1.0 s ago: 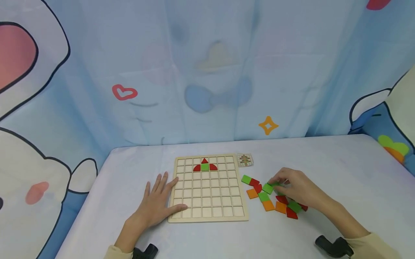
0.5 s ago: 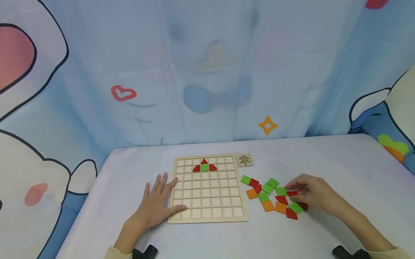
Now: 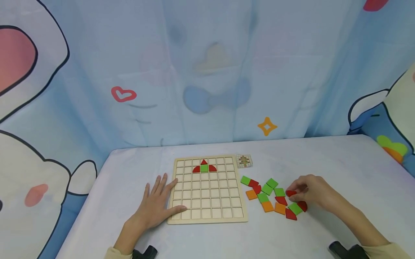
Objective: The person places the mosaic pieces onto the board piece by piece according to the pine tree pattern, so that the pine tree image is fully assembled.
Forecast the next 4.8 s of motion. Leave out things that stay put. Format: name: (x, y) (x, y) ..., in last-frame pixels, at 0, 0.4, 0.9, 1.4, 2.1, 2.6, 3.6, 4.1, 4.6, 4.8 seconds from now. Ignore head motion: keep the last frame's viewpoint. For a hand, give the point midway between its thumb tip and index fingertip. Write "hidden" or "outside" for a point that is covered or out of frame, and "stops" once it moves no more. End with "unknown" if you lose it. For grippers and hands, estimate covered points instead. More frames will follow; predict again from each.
red quarter-circle tile: (291, 194) (292, 193) (263, 185) (234, 176) (194, 175) (188, 178) stops
right hand: (298, 193) (298, 192) (283, 189) (239, 180) (205, 171) (199, 173) (198, 174) (199, 174) (207, 180) (223, 187)

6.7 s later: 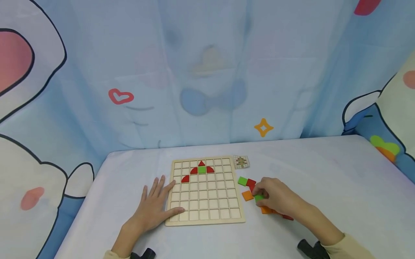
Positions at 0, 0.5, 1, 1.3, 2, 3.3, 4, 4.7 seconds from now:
green square tile: (259, 198) (259, 198) (260, 198) (257, 198) (210, 187) (192, 178) stops
right hand: (263, 200) (264, 200) (263, 199) (263, 198) (220, 185) (203, 175) (204, 177) (232, 190)

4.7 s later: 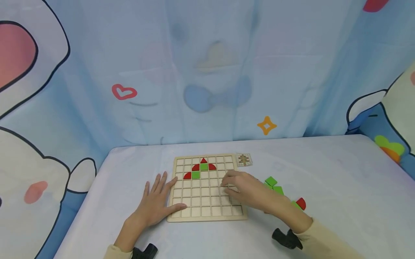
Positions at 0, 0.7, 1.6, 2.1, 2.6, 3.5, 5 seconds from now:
orange square tile: hidden (268, 207) (269, 207) (269, 207) (252, 197) (206, 171) (204, 175)
right hand: (235, 188) (273, 208) (275, 206) (275, 207) (259, 197) (216, 169) (213, 171)

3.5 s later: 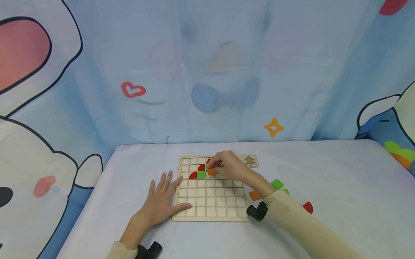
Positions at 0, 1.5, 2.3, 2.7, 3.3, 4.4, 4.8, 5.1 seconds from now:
right hand: (221, 169) (219, 172) (221, 172) (231, 176) (273, 192) (278, 190) stops

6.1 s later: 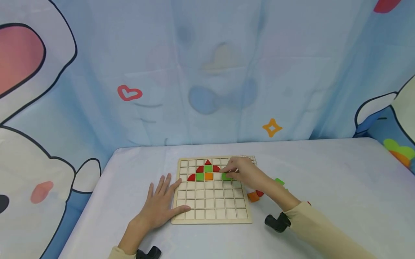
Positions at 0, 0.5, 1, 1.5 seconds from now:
green square tile: (226, 176) (218, 176) stops
right hand: (235, 173) (227, 172) stops

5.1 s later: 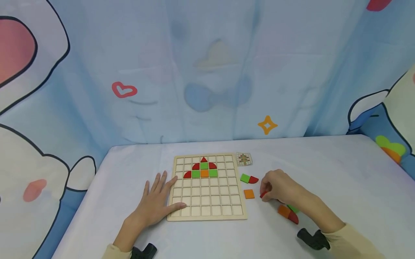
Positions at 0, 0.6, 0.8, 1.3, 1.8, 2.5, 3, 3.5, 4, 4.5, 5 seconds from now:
red quarter-circle tile: (263, 194) (244, 181) (235, 179) (227, 171) (224, 167) (222, 173) stops
right hand: (271, 196) (250, 183) (244, 179) (235, 172) (232, 168) (230, 168) (230, 168) (230, 170) (230, 172) (255, 175) (261, 181)

